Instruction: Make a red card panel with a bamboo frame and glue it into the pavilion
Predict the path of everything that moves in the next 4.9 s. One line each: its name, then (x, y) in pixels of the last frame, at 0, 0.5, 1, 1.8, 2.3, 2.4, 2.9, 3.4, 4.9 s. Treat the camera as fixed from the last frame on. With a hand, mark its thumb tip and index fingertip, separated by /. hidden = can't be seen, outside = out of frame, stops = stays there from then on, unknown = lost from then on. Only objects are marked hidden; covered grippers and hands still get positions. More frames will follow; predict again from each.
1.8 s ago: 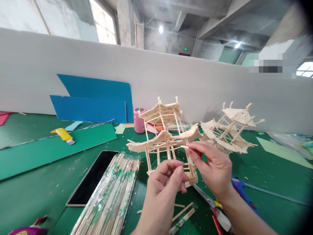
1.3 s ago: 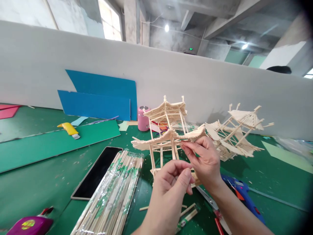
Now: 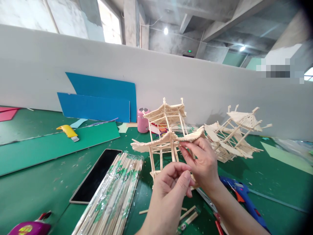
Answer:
left hand: (191, 170)/(193, 172) (177, 160)/(181, 158) (176, 149)/(180, 151) (176, 148)/(181, 147) (176, 148)/(179, 152) (176, 148)/(179, 153) (177, 147)/(181, 151) (178, 145)/(180, 148) (179, 145)/(181, 149)
right hand: (183, 147)/(180, 144) (184, 147)/(180, 143) (185, 147)/(180, 143) (192, 151)/(188, 146) (186, 147)/(181, 142) (186, 147)/(181, 142) (186, 148)/(181, 142) (193, 171)/(187, 166) (190, 173)/(183, 171)

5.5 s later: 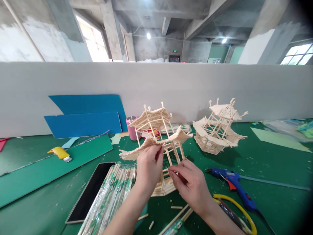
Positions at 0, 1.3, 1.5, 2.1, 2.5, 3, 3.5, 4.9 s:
left hand: (162, 149)/(164, 153) (162, 150)/(163, 149) (162, 149)/(164, 151) (161, 149)/(162, 158) (162, 149)/(163, 156) (162, 148)/(163, 157) (161, 151)/(162, 156) outside
right hand: (173, 173)/(168, 171) (173, 173)/(167, 171) (173, 173)/(168, 171) (173, 173)/(168, 171) (173, 172)/(168, 171) (173, 172)/(167, 171) (173, 172)/(167, 171) outside/(190, 219)

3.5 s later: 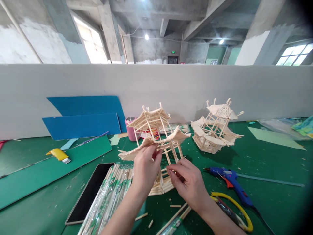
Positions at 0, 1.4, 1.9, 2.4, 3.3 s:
left hand: (159, 150)/(160, 156) outside outside outside (150, 201)/(147, 186)
right hand: (171, 171)/(166, 170) outside/(188, 216) (223, 209)/(218, 198) (224, 213)/(219, 202) (235, 231)/(222, 211)

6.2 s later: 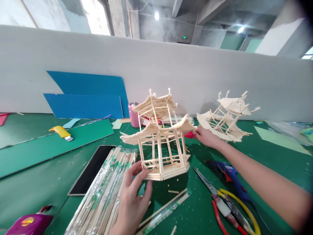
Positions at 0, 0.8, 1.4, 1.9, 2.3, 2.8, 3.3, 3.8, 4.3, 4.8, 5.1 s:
small red card rectangle: (190, 134) (199, 234) (191, 216) outside outside outside (158, 231) (156, 226) (167, 228) outside outside
short bamboo piece: (174, 230) (174, 230) (174, 230) (174, 230) (174, 230) (174, 230) (174, 230) outside (181, 214) (178, 225) (179, 221)
short bamboo piece: (174, 191) (174, 191) (174, 191) (174, 191) (174, 191) (174, 191) (171, 185) (171, 180) stops
tiny bamboo offcut: (150, 206) (150, 206) (150, 206) (150, 206) (150, 206) (150, 206) (148, 199) stops
long bare bamboo chopstick: (163, 208) (163, 208) (163, 208) (163, 208) (163, 208) (156, 219) (152, 202) (156, 205) stops
chopstick in green-printed plastic sleeve: (165, 214) (165, 214) (165, 214) (165, 214) (165, 214) (158, 222) (151, 205) (155, 203) stops
left hand: (148, 180)/(150, 172) (186, 226)/outside (176, 211)/outside outside outside outside (155, 228)/outside (156, 221)/outside (164, 224)/(164, 218) (178, 212)/(179, 217) (177, 217)/(178, 217)
right hand: (191, 135)/(190, 132) (219, 213)/(221, 227) (202, 196)/(212, 216) outside outside (182, 208)/(174, 198) (173, 192)/(169, 187) outside (187, 209)/(189, 220) (179, 207)/(181, 214) (183, 204)/(179, 210)

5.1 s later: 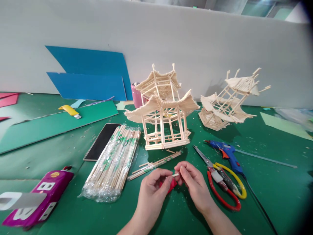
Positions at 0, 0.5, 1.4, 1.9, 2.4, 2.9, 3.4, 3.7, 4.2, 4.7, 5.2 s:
short bamboo piece: (175, 175) (173, 179) (147, 178) (150, 180) (153, 182) (157, 183) (146, 189) (145, 190) (155, 192) (156, 186) (157, 180)
short bamboo piece: (171, 151) (171, 151) (176, 164) (179, 172) (180, 175) (174, 188) stops
long bare bamboo chopstick: (156, 162) (156, 162) (156, 162) (156, 162) (156, 162) (165, 166) (157, 171) (151, 175) (156, 170) (161, 165) (166, 159)
chopstick in green-printed plastic sleeve: (155, 165) (155, 165) (155, 165) (155, 165) (155, 165) (165, 169) (158, 176) (155, 179) (153, 181) (154, 177) (167, 154)
left hand: (174, 177)/(175, 177) (170, 181)/(174, 184) (148, 177)/(151, 181) (144, 170)/(145, 173) (143, 161)/(143, 168) (156, 181)/(160, 185) (147, 186)/(150, 187) (145, 189)/(149, 189) (152, 191)/(156, 189) (151, 184)/(152, 187) (150, 172)/(151, 174)
right hand: (180, 168)/(176, 173) (176, 173)/(173, 178) (164, 153)/(163, 147) (184, 173)/(182, 177) (184, 177)/(183, 181) (173, 176)/(170, 173) (169, 163)/(169, 164) (161, 168)/(163, 170) (157, 169)/(157, 172) (159, 165)/(160, 167) (191, 169)/(192, 172)

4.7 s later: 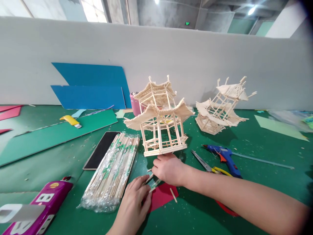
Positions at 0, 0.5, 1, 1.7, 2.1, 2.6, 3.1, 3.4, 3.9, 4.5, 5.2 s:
small red card rectangle: (162, 196) (162, 196) (162, 196) (162, 196) (162, 196) (162, 196) (162, 196) (148, 200) (156, 194) stops
short bamboo piece: (155, 189) (155, 182) (155, 174) (164, 167) (164, 165) (160, 163) (164, 168) (167, 174) (162, 177) (165, 172) (166, 174)
short bamboo piece: (173, 195) (173, 195) (173, 195) (173, 195) (173, 195) (173, 195) (171, 189) (174, 185) (178, 178) (173, 180) (167, 178)
short bamboo piece: hidden hidden (157, 174) (163, 169) (165, 166) (161, 164) (165, 169) (168, 174) (163, 178) (166, 172) hidden
long bare bamboo chopstick: (155, 167) (156, 160) stops
chopstick in green-printed plastic sleeve: (153, 183) (165, 160) stops
medium-length bamboo stick: hidden (173, 181) (174, 182) (174, 182) (169, 184) (167, 169) (168, 163) stops
left hand: (150, 191)/(152, 195) (149, 178)/(151, 181) (157, 176)/(157, 182) (165, 169)/(166, 173) (167, 168)/(167, 169) (162, 165)/(163, 165) (166, 170)/(166, 172) (169, 176)/(169, 179) (166, 178)/(165, 183) (167, 173)/(166, 177) (169, 175)/(169, 181)
right hand: (158, 171)/(159, 173) (190, 174)/(192, 177) (187, 137)/(187, 133) (202, 129)/(201, 127) (182, 181)/(180, 185) (173, 166)/(173, 168) (174, 190)/(174, 194) (161, 195)/(158, 197) (182, 179)/(179, 184) (172, 173)/(170, 179) (168, 172)/(169, 178)

